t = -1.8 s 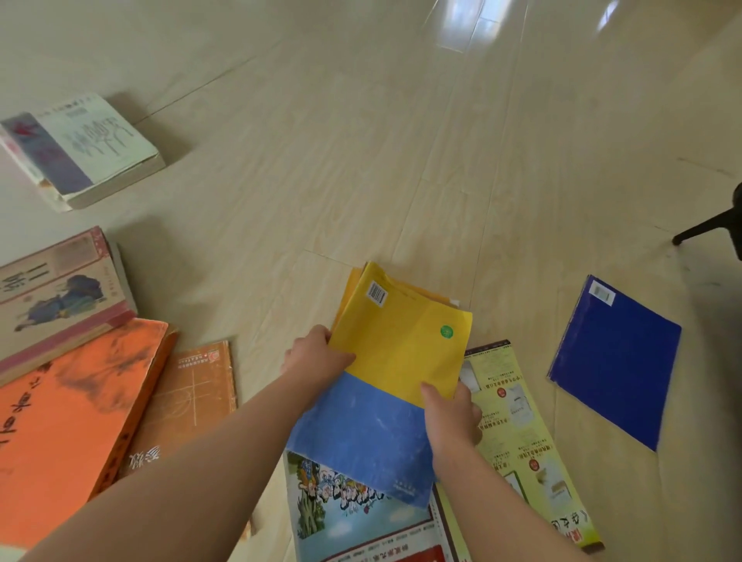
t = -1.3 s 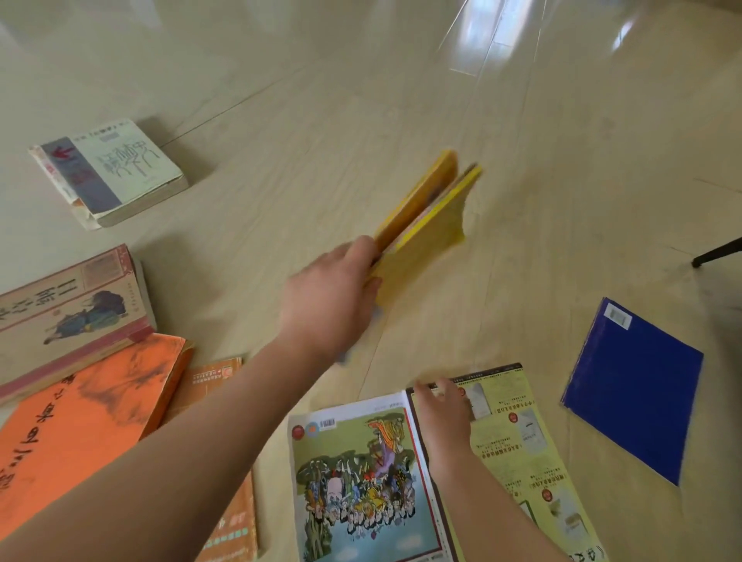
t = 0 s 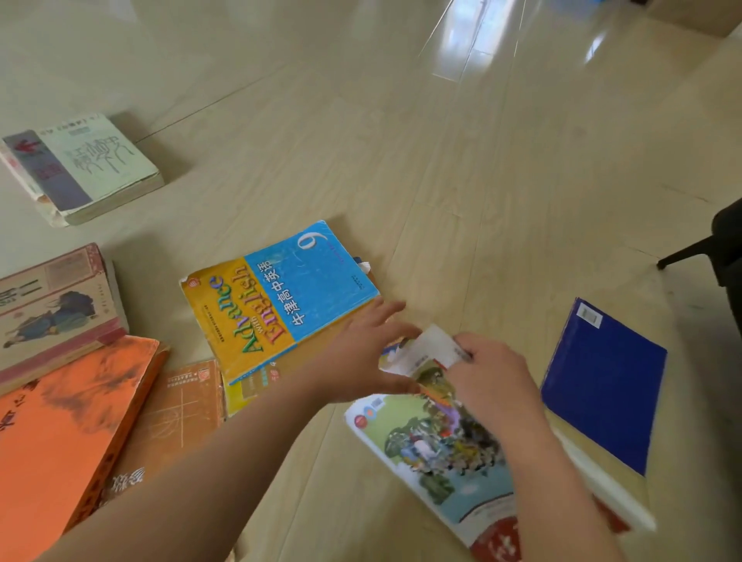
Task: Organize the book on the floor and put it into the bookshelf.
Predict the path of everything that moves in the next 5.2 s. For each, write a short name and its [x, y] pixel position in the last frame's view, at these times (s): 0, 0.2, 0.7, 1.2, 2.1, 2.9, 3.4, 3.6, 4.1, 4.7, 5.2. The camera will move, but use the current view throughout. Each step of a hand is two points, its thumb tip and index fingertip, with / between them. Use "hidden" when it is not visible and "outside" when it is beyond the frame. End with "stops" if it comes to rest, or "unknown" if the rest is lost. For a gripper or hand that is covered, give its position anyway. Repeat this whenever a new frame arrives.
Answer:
yellow and blue English textbooks: [282, 304] [282, 304] [282, 304] [282, 304] [247, 324] hidden hidden hidden hidden hidden hidden
cartoon-cover magazines with red title: [464, 458] [451, 398] [270, 250] [282, 307] [329, 360] [249, 389] hidden hidden hidden hidden hidden
left hand: [420, 380]/[422, 319] [444, 330]/[419, 310] [222, 277]/[251, 270] [214, 346]/[184, 352] [293, 354]/[237, 365] [160, 395]/[101, 401] unknown
right hand: [455, 361]/[442, 370] [459, 305]/[430, 284] [303, 300]/[320, 283] [334, 325]/[356, 314] [382, 364]/[413, 380] [378, 393]/[407, 416] unknown

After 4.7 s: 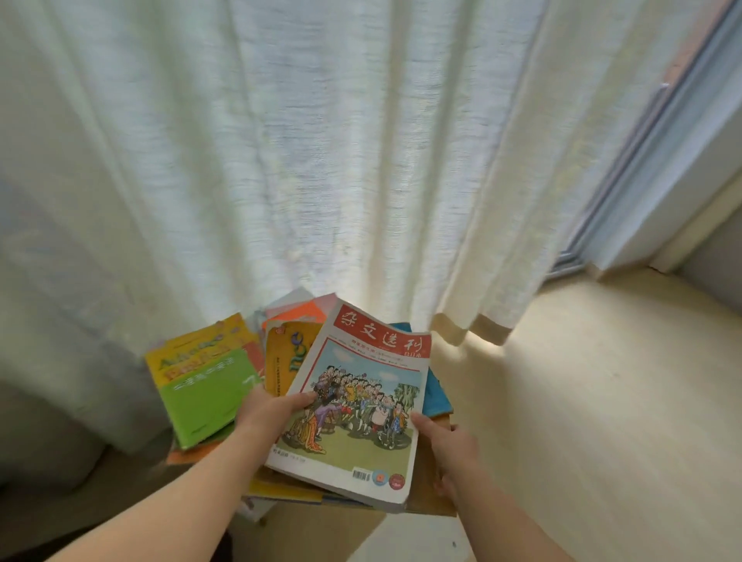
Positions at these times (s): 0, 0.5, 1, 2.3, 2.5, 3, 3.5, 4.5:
yellow and blue English textbooks: [286, 359] [175, 314] [180, 329] hidden hidden hidden hidden hidden
cartoon-cover magazines with red title: [356, 403] [239, 350] [235, 365] hidden hidden hidden hidden hidden
left hand: [316, 396]/[298, 392] [204, 346]/[191, 352] [192, 380]/[184, 385] outside outside unknown
right hand: [406, 411]/[421, 430] [275, 349]/[298, 362] [265, 369]/[287, 381] outside outside unknown

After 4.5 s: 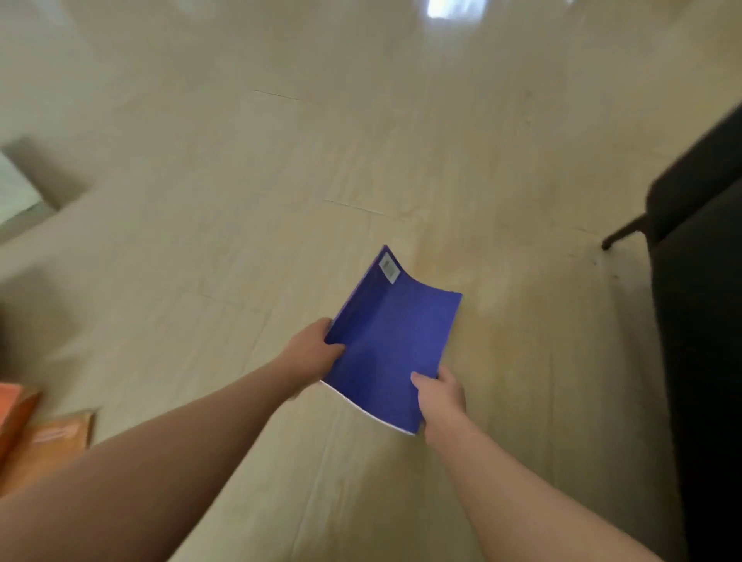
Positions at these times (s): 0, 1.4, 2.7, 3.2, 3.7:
thin dark blue book: [392, 342] [151, 355] [186, 415] stops
thin brown book with green corner: [46, 452] outside [5, 332] outside outside
bright orange book: [12, 411] [12, 411] [12, 411] outside outside
left hand: [338, 346]/[344, 337] [65, 457]/[31, 435] [99, 413]/[128, 384] outside outside
right hand: [412, 377]/[408, 366] [119, 393]/[109, 358] [225, 312]/[226, 301] [112, 384]/[118, 353] [97, 361]/[115, 350]

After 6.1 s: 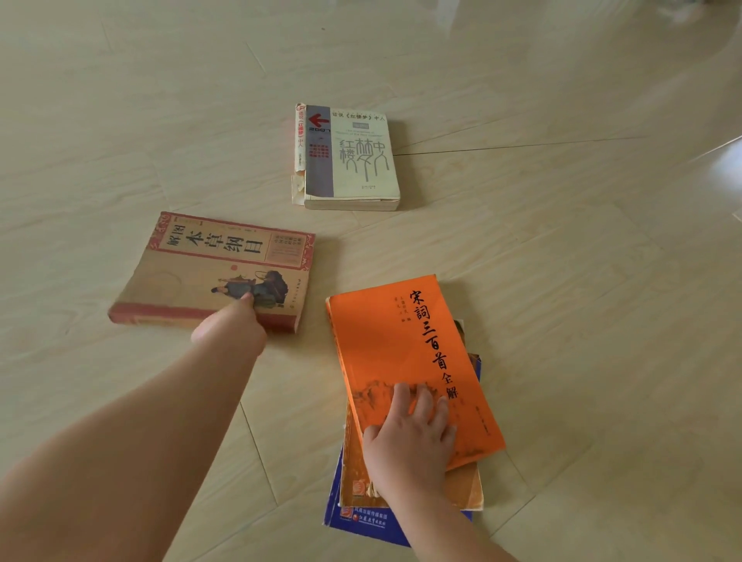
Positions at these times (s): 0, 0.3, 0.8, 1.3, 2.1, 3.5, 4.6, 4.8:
bright orange book: [412, 371] [413, 379] [419, 468] stops
tan book with red spine: [217, 269] [227, 286] [399, 364] [400, 369] [391, 390] stops
thick cream book with grey stripe: [347, 155] [347, 155] [347, 155] [347, 155] [347, 155] [356, 159] [372, 176] [408, 277]
left hand: [250, 294]/[257, 301] [227, 298]/[229, 303] [378, 388]/[357, 375] [395, 319]/[380, 303] [317, 228]/[316, 224] [327, 227]/[331, 222] [330, 205]/[331, 206] [372, 301]/[361, 289]
right hand: [375, 413]/[399, 372] [380, 399]/[396, 379] [473, 403]/[464, 401] [476, 380]/[476, 359] [394, 306]/[407, 286] [387, 314]/[410, 287] [484, 235]/[431, 261] [439, 292]/[433, 298]

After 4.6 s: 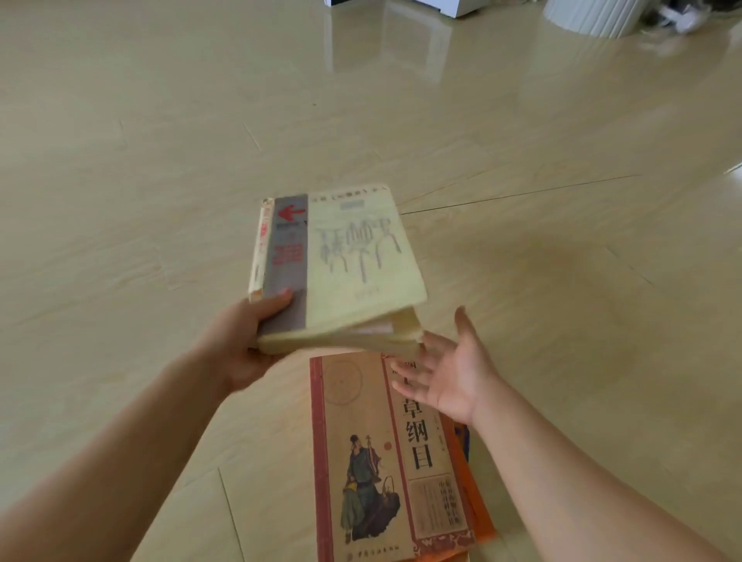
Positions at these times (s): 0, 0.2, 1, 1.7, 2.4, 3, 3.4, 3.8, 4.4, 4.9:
thin dark blue book: [463, 438] [463, 438] outside outside hidden hidden hidden hidden hidden hidden
bright orange book: [473, 504] [473, 504] outside outside hidden hidden hidden hidden hidden hidden
tan book with red spine: [386, 458] [386, 458] [314, 552] [306, 536] hidden hidden hidden hidden hidden hidden
thick cream book with grey stripe: [336, 264] [378, 358] [396, 448] [396, 433] hidden hidden hidden hidden hidden hidden
left hand: [296, 297]/[300, 294] [340, 388]/[334, 370] [365, 438]/[354, 446] [367, 414]/[336, 415] unknown
right hand: [452, 309]/[406, 333] [409, 372]/[409, 372] [423, 460]/[437, 472] [428, 445]/[420, 449] unknown

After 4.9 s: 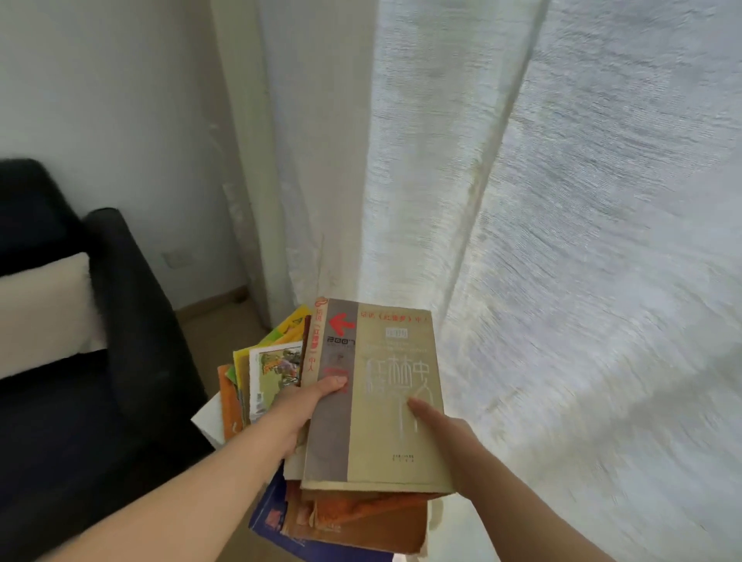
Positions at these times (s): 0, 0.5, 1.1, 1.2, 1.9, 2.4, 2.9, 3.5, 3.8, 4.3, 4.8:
thin dark blue book: [284, 527] [304, 447] [253, 389] [255, 393] [277, 440] [277, 447] [280, 447] [287, 441] [285, 446] stops
thin brown book with green corner: [365, 530] [336, 431] [300, 415] [301, 418] [300, 436] [301, 443] [309, 444] [304, 436] [295, 440] stops
bright orange book: [359, 508] [332, 417] [299, 405] [297, 408] [301, 424] [312, 432] [320, 430] [304, 424] [291, 430] stops
tan book with red spine: [306, 342] [281, 406] [286, 395] [281, 396] [293, 409] [300, 417] [314, 414] [292, 349] stops
thick cream book with grey stripe: [373, 396] [340, 339] [338, 356] [338, 363] [339, 367] [340, 369] [344, 368] [324, 383] [319, 396] stops
left hand: [349, 378]/[338, 386] [320, 326]/[314, 335] [324, 341]/[321, 348] [323, 349]/[320, 354] [326, 351]/[301, 348] [321, 354]/[306, 338] [321, 349]/[315, 329] [295, 371]/[299, 357] [288, 381]/[294, 368] [291, 373]/[292, 357] [289, 375]/[292, 362]
right hand: [405, 402]/[402, 422] [366, 340]/[365, 359] [352, 361]/[349, 377] [350, 367]/[347, 381] [355, 373]/[369, 388] [357, 378]/[360, 375] [351, 380]/[359, 378] [337, 401]/[358, 398] [328, 422]/[350, 417] stops

